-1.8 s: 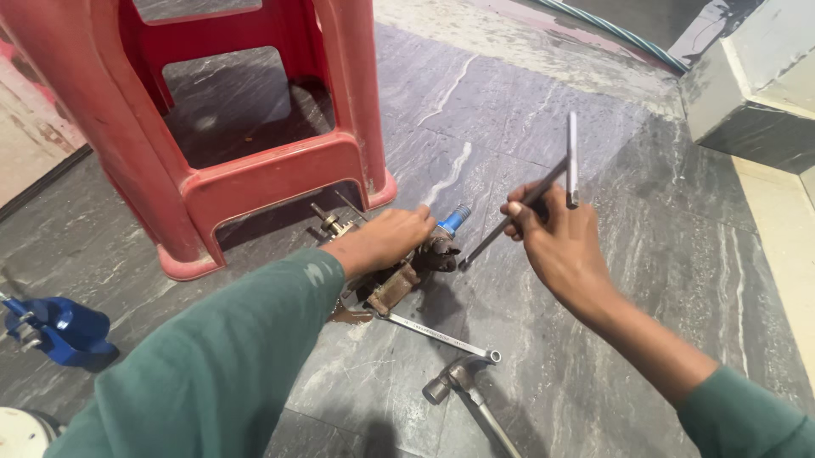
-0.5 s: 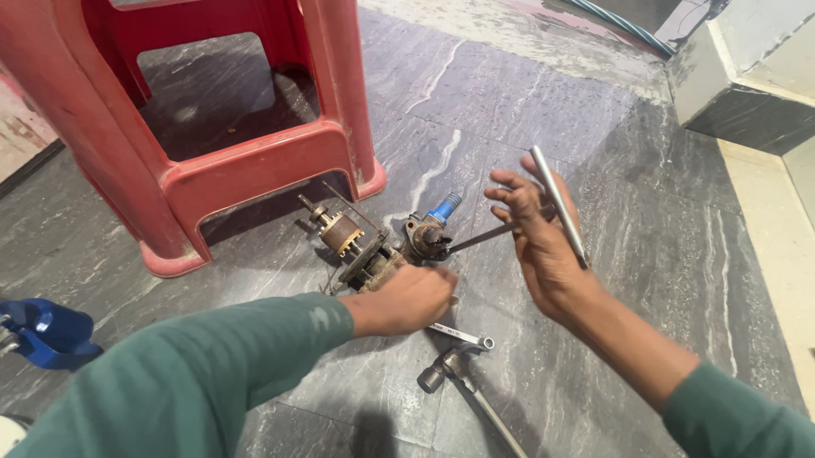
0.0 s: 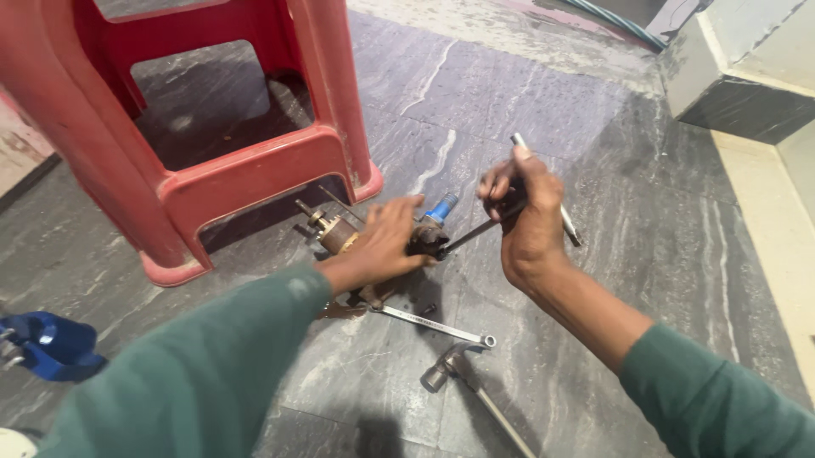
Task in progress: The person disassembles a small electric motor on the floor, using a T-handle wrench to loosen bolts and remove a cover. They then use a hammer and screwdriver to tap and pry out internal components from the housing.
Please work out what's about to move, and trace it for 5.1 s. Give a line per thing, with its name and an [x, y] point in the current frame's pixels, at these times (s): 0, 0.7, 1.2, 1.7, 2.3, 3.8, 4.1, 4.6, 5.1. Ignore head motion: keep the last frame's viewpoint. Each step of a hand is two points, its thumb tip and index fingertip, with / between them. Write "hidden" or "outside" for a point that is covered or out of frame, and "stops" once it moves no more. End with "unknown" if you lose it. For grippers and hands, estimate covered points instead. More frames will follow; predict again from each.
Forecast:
T-handle socket wrench: [502, 218] [516, 223] [493, 214] [516, 205] [483, 179] [479, 195] [475, 191] [500, 189] [505, 189]
small electric pump motor with blue nozzle: [376, 252] [381, 254] [379, 252] [374, 252] [388, 267] [373, 268] [375, 266] [374, 267] [375, 260]
left hand: [437, 260]/[421, 200] [440, 269]/[437, 227] [441, 265]/[441, 215] [470, 230]/[492, 206] [435, 230]/[412, 204] [425, 250]/[416, 221] [425, 253]/[419, 221] [426, 254]/[420, 225] [430, 261]/[434, 232]
right hand: [530, 148]/[509, 190] [552, 172]/[539, 169] [508, 179]/[494, 186] [541, 179]/[540, 190] [526, 159]/[525, 142] [484, 160]/[517, 157] [497, 153]/[502, 124] [519, 116]/[525, 154] [506, 158]/[496, 152]

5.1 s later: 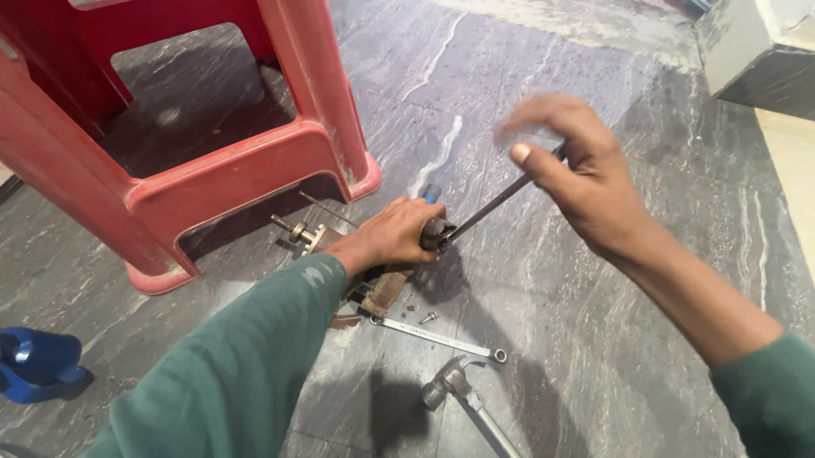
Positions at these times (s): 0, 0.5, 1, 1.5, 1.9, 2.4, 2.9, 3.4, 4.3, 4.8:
T-handle socket wrench: [512, 190] [497, 189] [499, 185] [505, 180] [495, 188] [492, 177] [484, 183] [494, 221] [507, 190] [512, 197]
left hand: [434, 259]/[439, 227] [436, 258]/[437, 226] [457, 249]/[452, 209] [480, 220]/[491, 192] [470, 219]/[472, 210] [460, 212]/[457, 188] [425, 256]/[397, 202] [412, 275]/[423, 209] [426, 247]/[422, 205] [453, 233]/[453, 202]
right hand: [514, 155]/[503, 146] [543, 164]/[497, 130] [526, 150]/[524, 111] [512, 141]/[614, 108] [499, 178]/[509, 177] [531, 162]/[522, 154] [497, 192]/[502, 128] [500, 195]/[534, 200] [493, 149]/[594, 72] [509, 153]/[625, 122]

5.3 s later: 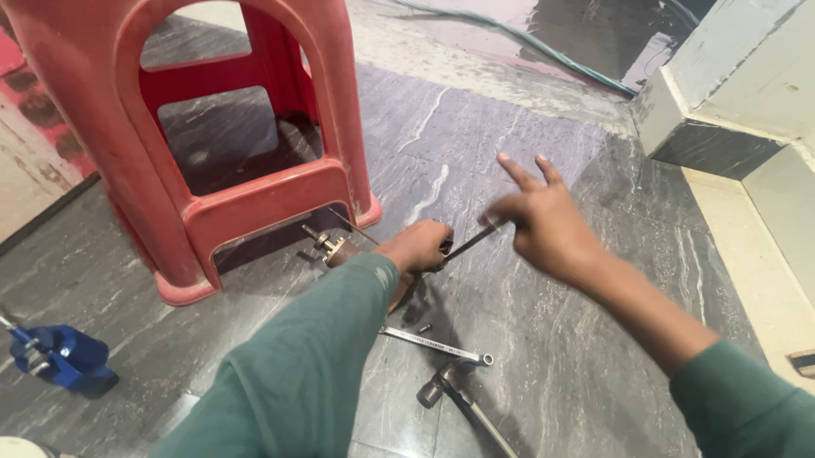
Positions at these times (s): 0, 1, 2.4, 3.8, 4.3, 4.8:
T-handle socket wrench: [483, 234] [500, 217] [471, 234] [485, 223] [492, 230] [479, 218]
left hand: [441, 258]/[450, 246] [475, 245]/[475, 245] [469, 247]/[455, 249] [438, 255]/[445, 251] [450, 262]/[450, 257] [452, 249]/[459, 245]
right hand: [521, 222]/[484, 220] [512, 202]/[533, 151] [472, 194]/[478, 228] [498, 179]/[546, 145] [517, 200]/[510, 194] [518, 200]/[482, 188]

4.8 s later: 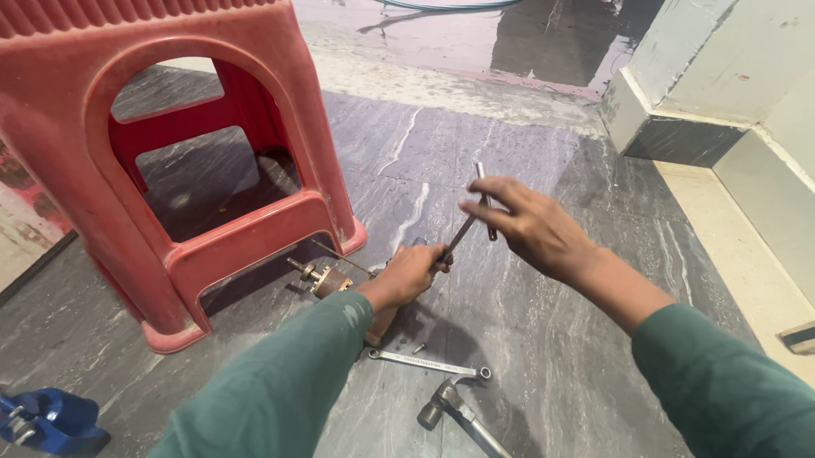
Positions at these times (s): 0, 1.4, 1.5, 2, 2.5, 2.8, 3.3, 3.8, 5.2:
T-handle socket wrench: [462, 232] [464, 236] [457, 239] [476, 247] [463, 240] [468, 246] [471, 237] [468, 228] [475, 269]
left hand: [441, 264]/[447, 260] [449, 267]/[451, 255] [440, 266]/[450, 259] [460, 277]/[447, 265] [463, 275]/[442, 263] [461, 270]/[450, 255] [463, 266]/[449, 257] [467, 262]/[455, 255] [451, 303]/[447, 267]
right hand: [497, 211]/[461, 203] [488, 231]/[469, 234] [482, 245]/[474, 243] [503, 246]/[461, 243] [484, 228]/[480, 181] [502, 229]/[486, 238] [493, 223]/[486, 204] [483, 197]/[476, 215] [494, 252]/[513, 265]

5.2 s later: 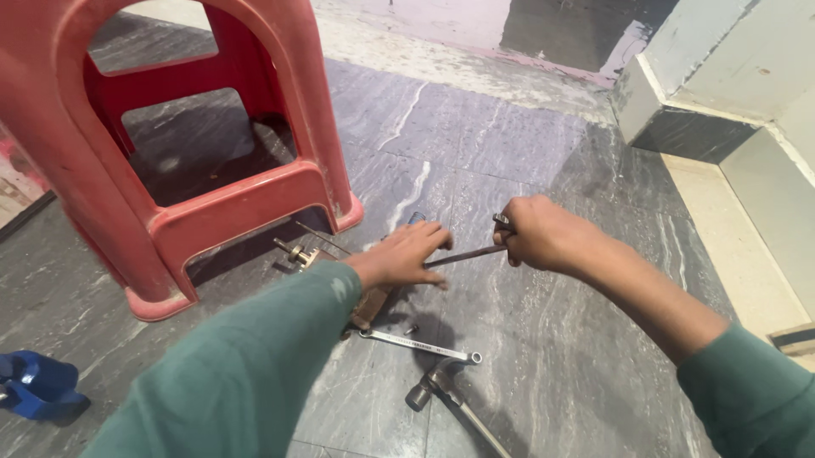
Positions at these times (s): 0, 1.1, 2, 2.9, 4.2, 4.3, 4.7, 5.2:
T-handle socket wrench: [474, 253] [491, 295] [486, 312] stops
rusty bolt: hidden hidden [430, 273] [435, 270] [417, 322] stops
left hand: [445, 286]/[444, 250] [410, 272]/[426, 243] [411, 285]/[417, 249] [407, 284]/[418, 246] [400, 295]/[401, 236] [405, 294]/[400, 237] [407, 292]/[393, 251] [412, 285]/[397, 240]
right hand: [493, 237]/[511, 252] [531, 278]/[526, 282] [419, 287]/[430, 271] [443, 279]/[445, 273] [405, 270]/[413, 241] [403, 278]/[409, 231] [410, 275]/[413, 252] [432, 251]/[432, 236]

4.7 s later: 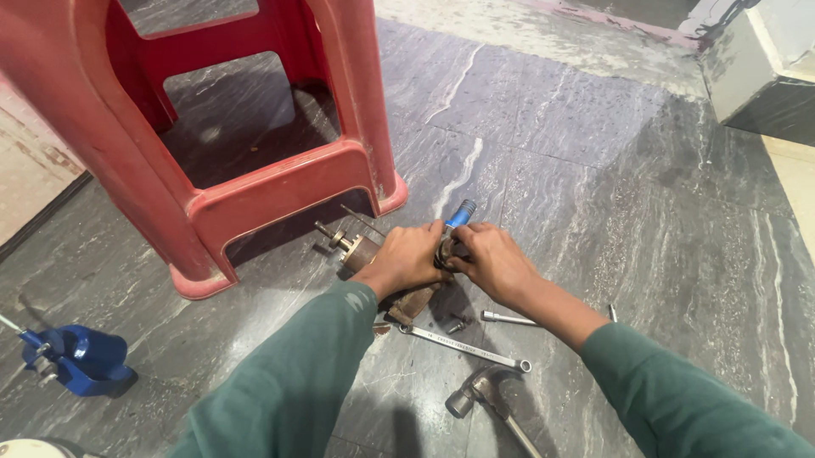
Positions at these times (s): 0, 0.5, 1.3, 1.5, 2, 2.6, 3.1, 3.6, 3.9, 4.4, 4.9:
dark metal flange cover: [455, 251] [470, 239] [532, 310] [529, 314] stops
black gasket with orange valve: hidden hidden [452, 250] [452, 250] [453, 252] [456, 255] [461, 254] [498, 268] [510, 264] [507, 331] [507, 331]
rusty bolt: [458, 317] [458, 317] [458, 317] [458, 317] [458, 317] [458, 317] [458, 317] [458, 317] [458, 317] [458, 317] [472, 249]
left hand: [448, 279]/[435, 235] [453, 272]/[440, 223] [455, 272]/[449, 230] [452, 274]/[445, 232] [449, 275]/[442, 233] [447, 281]/[448, 238] [443, 256]/[449, 236] [448, 261]/[446, 205] [440, 251]/[442, 216] [441, 234]/[434, 210] [440, 239]/[438, 226]
right hand: [453, 263]/[458, 238] [478, 237]/[477, 221] [534, 299]/[542, 287] [520, 292]/[529, 266] [458, 273]/[463, 232] [459, 282]/[463, 234] [469, 262]/[470, 238] [507, 279]/[510, 258] [507, 282]/[517, 266] [524, 296]/[518, 293] [468, 247]/[475, 245]

